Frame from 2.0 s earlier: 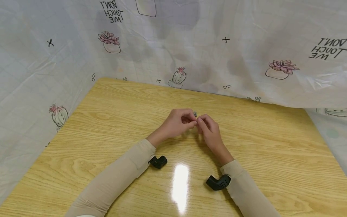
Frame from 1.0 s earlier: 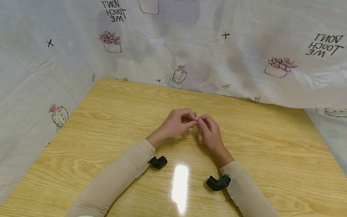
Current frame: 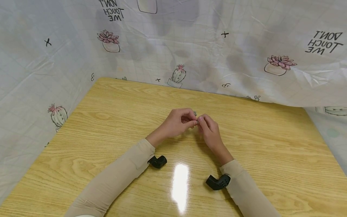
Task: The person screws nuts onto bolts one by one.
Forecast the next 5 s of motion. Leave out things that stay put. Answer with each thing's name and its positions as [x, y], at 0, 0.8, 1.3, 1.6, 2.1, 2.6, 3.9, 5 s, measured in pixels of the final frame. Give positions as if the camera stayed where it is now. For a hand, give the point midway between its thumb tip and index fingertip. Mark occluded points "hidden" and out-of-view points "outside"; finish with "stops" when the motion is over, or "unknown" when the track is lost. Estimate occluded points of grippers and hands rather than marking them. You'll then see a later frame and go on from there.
short silver bolt: hidden hidden hidden hidden hidden [196, 120] [195, 122] [191, 129]
small silver hex nut: hidden hidden hidden hidden hidden hidden [194, 122] [189, 129]
left hand: [195, 123] [195, 124] [195, 122] [195, 122] [196, 125] [197, 122] [190, 121] [185, 129]
right hand: [197, 122] [198, 124] [196, 121] [196, 122] [198, 124] [197, 122] [197, 122] [191, 130]

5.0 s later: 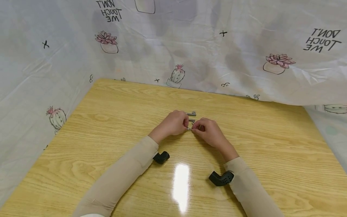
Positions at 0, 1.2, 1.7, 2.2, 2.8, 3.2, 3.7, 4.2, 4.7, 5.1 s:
left hand: [184, 129] [184, 129] [182, 125] [179, 117] [185, 117] [184, 118] stops
right hand: [191, 130] [191, 131] [193, 126] [199, 118] [198, 114] [197, 115] [196, 116] [196, 117] [194, 119] [193, 121]

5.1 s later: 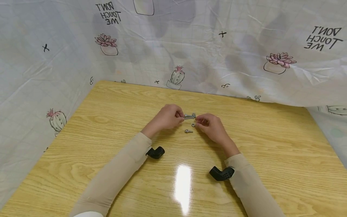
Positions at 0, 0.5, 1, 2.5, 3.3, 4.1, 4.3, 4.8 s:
silver hex nut: [193, 125] [193, 125] [193, 125] [196, 116] [195, 115] [197, 117] [198, 118] [195, 116]
right hand: [194, 122] [192, 124] [191, 125] [194, 115] [193, 115] [195, 117] [197, 118] [194, 116]

